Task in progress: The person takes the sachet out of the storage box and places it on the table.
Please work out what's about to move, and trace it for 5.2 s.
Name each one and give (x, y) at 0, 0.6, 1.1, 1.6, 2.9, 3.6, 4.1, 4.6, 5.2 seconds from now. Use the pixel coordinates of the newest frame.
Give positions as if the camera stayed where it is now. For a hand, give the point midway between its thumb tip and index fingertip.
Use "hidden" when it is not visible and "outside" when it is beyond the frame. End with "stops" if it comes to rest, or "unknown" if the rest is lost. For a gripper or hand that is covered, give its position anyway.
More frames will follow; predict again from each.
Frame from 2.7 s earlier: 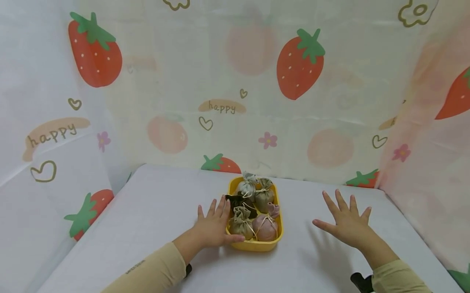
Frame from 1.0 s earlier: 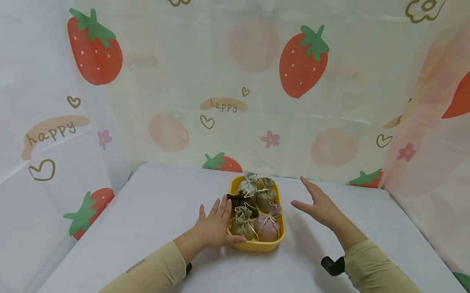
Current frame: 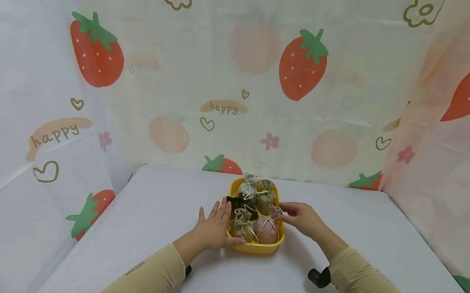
pink drawstring sachet: (267, 229) (267, 228) (267, 228) (267, 229) (274, 218) (282, 209) (298, 202) (306, 203) (306, 206)
right hand: (271, 206) (267, 210) (265, 211) (264, 214) (273, 199) (283, 189) (295, 184) (302, 184) (304, 188)

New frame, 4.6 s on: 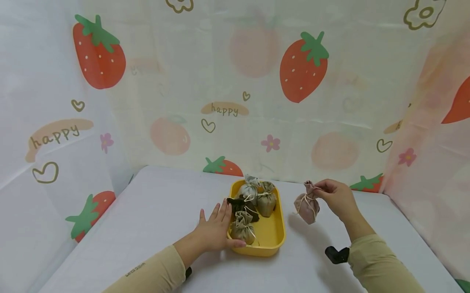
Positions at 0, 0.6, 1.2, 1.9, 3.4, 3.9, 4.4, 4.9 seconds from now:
right hand: (303, 186) (305, 190) (306, 194) (309, 189) (261, 200) (249, 207) (243, 211) (241, 221)

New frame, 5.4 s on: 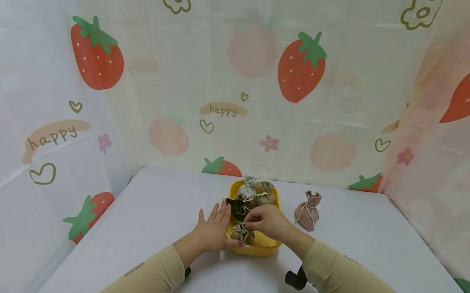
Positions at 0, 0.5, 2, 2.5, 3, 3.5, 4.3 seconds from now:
khaki drawstring sachet: (242, 233) (248, 232) (276, 204) (314, 191) (337, 190) (342, 197) (332, 209)
right hand: (242, 220) (246, 214) (283, 184) (315, 171) (337, 170) (341, 178) (331, 189)

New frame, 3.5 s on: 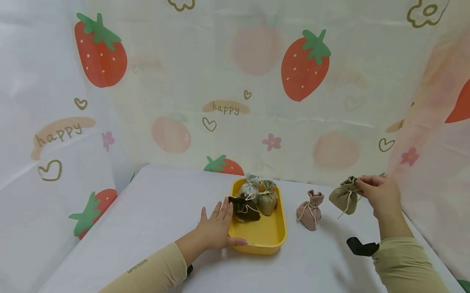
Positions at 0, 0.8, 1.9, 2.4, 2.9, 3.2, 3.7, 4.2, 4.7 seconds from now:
khaki drawstring sachet: (345, 197) (335, 208) (330, 214) stops
right hand: (344, 177) (333, 189) (327, 191) (332, 186) (326, 177) (310, 175) (280, 177) (259, 181) (245, 190)

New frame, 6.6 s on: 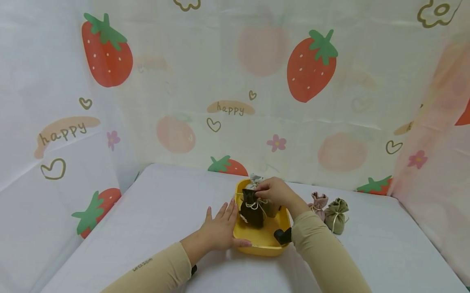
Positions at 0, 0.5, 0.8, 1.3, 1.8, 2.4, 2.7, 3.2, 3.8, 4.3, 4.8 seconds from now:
dark brown drawstring sachet: (253, 210) (259, 202) (270, 196) (296, 194) (327, 194) (359, 200) (366, 204) (364, 218) (357, 223) stops
right hand: (250, 191) (258, 183) (269, 178) (295, 176) (327, 176) (359, 182) (367, 186) (363, 198) (352, 205) (349, 207) (355, 201)

